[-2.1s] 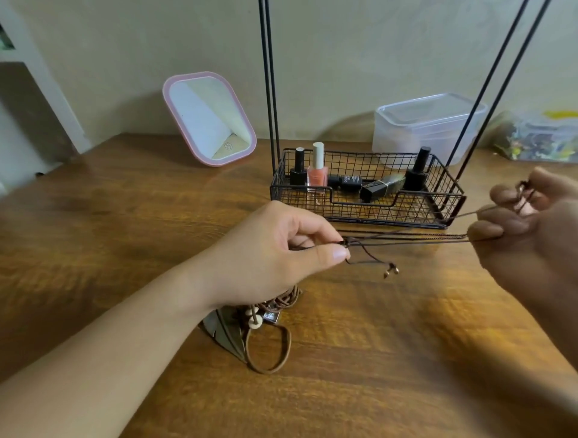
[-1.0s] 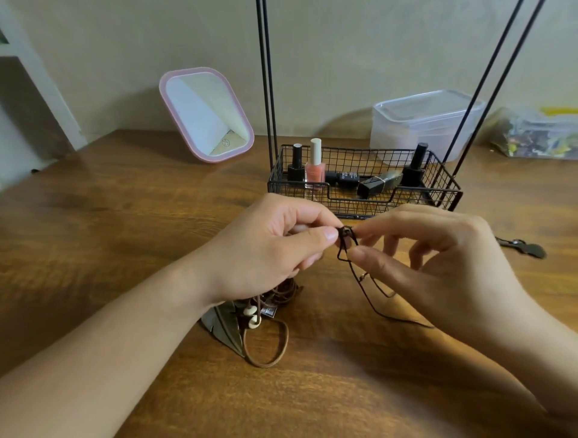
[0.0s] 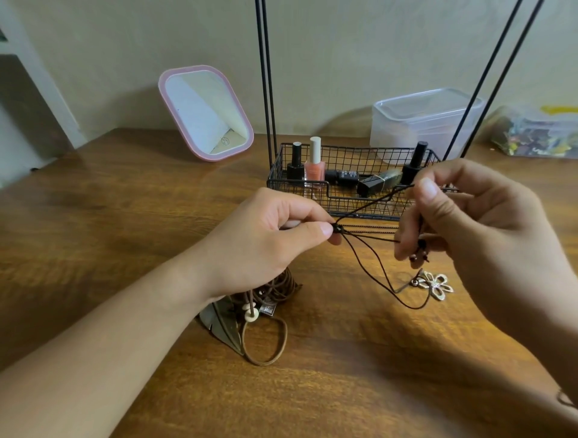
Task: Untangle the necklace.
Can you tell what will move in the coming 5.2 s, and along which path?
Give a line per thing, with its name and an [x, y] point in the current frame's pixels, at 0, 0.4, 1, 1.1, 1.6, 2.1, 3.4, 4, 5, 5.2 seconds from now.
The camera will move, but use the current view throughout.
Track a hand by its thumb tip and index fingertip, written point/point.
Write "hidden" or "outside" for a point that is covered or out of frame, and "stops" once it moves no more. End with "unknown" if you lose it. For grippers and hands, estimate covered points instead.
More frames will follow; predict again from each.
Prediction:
tangled bunch of cord necklaces: [264, 298] [263, 300] [263, 300] [263, 301] [262, 298] [263, 301] [265, 304] [261, 316] [264, 322] [265, 323]
black cord necklace with flower pendant: [406, 284] [403, 284] [398, 282] [398, 282] [392, 279] [394, 279] hidden hidden hidden hidden
left hand: [333, 224]/[343, 245] [335, 227]/[338, 253] [327, 234]/[336, 252] [327, 234]/[336, 252] [335, 226]/[344, 243] [335, 234]/[345, 245] [335, 237]/[343, 230] [351, 238]/[353, 222] unknown
right hand: [427, 187]/[416, 201] [424, 198]/[407, 203] [391, 204]/[408, 260] [391, 207]/[401, 256] [389, 217]/[375, 249] [375, 228]/[372, 226] [361, 246]/[368, 241] [365, 243]/[362, 242] unknown

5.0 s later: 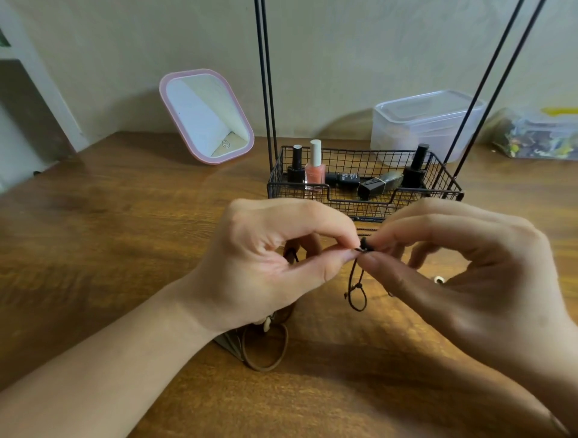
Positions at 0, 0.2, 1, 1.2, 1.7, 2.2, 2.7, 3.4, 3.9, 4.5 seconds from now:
tangled bunch of cord necklaces: [264, 328] [265, 329] [279, 297] [284, 302] [283, 332] [278, 334] [283, 328] [359, 288] hidden hidden
black cord necklace with flower pendant: hidden hidden [411, 295] [398, 299] [396, 303] [395, 303] [394, 304] hidden hidden hidden

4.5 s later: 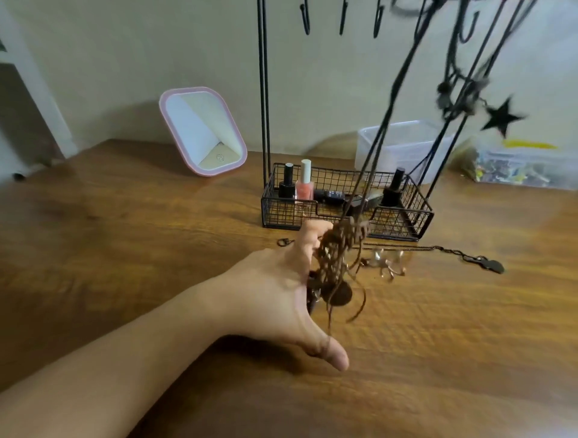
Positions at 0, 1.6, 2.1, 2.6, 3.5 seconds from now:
tangled bunch of cord necklaces: hidden [375, 302] [298, 248] [349, 289] [352, 304]
black cord necklace with square pendant: hidden [260, 175] [240, 203] [230, 227] [237, 236]

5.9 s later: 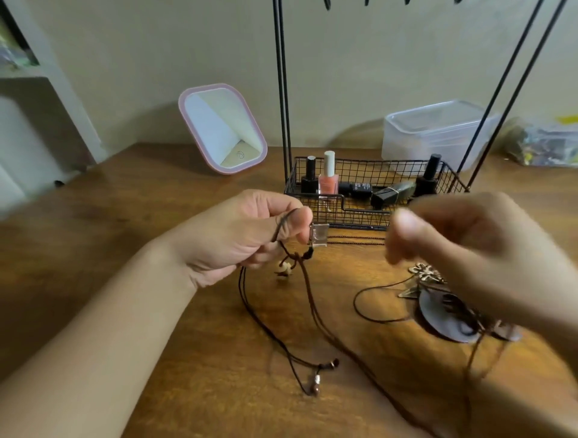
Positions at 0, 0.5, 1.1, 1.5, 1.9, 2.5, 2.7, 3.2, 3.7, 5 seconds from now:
tangled bunch of cord necklaces: hidden [486, 293] [486, 293] [486, 293] [343, 356] [365, 388] [365, 388] [365, 388] [365, 388] [425, 364]
black cord necklace with square pendant: hidden [249, 290] [251, 298] [252, 291] [259, 281] [291, 254] [298, 266] [383, 174] [391, 255] [359, 257]
black cord necklace with flower pendant: [420, 275] [420, 275] [420, 275] [420, 275] [420, 275] [420, 275] [420, 275] [420, 275] [420, 275] [333, 322]
brown cord necklace with star and beads: hidden [326, 239] [343, 230] [341, 413] [341, 413] [341, 413] [341, 413] [341, 413] [341, 413] [292, 294]

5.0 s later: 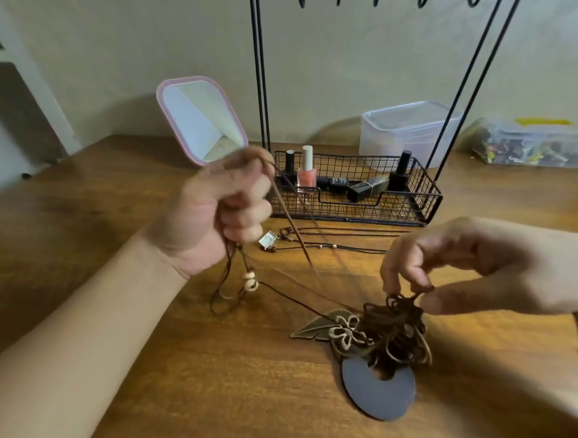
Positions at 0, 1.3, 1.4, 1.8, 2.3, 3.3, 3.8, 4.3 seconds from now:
tangled bunch of cord necklaces: [388, 339] hidden hidden hidden hidden [466, 332] stops
black cord necklace with flower pendant: [312, 312] hidden hidden hidden hidden [221, 248] [208, 257] [217, 214]
brown cord necklace with star and beads: [262, 271] hidden hidden hidden hidden [288, 289] [271, 292] [295, 288]

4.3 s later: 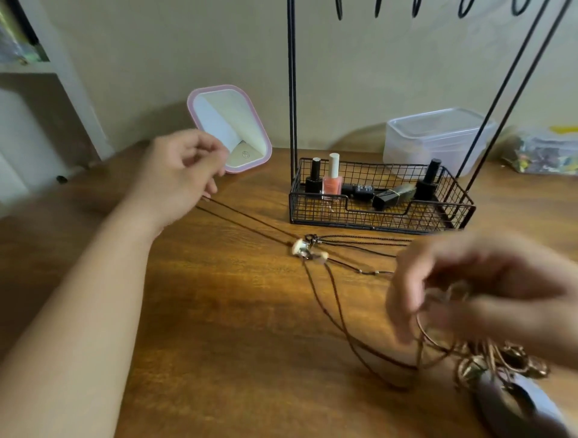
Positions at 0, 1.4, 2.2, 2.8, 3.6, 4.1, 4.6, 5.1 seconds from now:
black cord necklace with flower pendant: [253, 221] [324, 215] [402, 214] hidden hidden [451, 236] [375, 297] [355, 308]
brown cord necklace with star and beads: [330, 298] [359, 325] [372, 315] hidden hidden [365, 278] [354, 258] [355, 252]
left hand: [222, 149]/[229, 155] [250, 164]/[250, 181] [307, 268]/[317, 252] unknown
right hand: [415, 292]/[429, 299] [424, 260]/[410, 266] [458, 179]/[546, 189] unknown

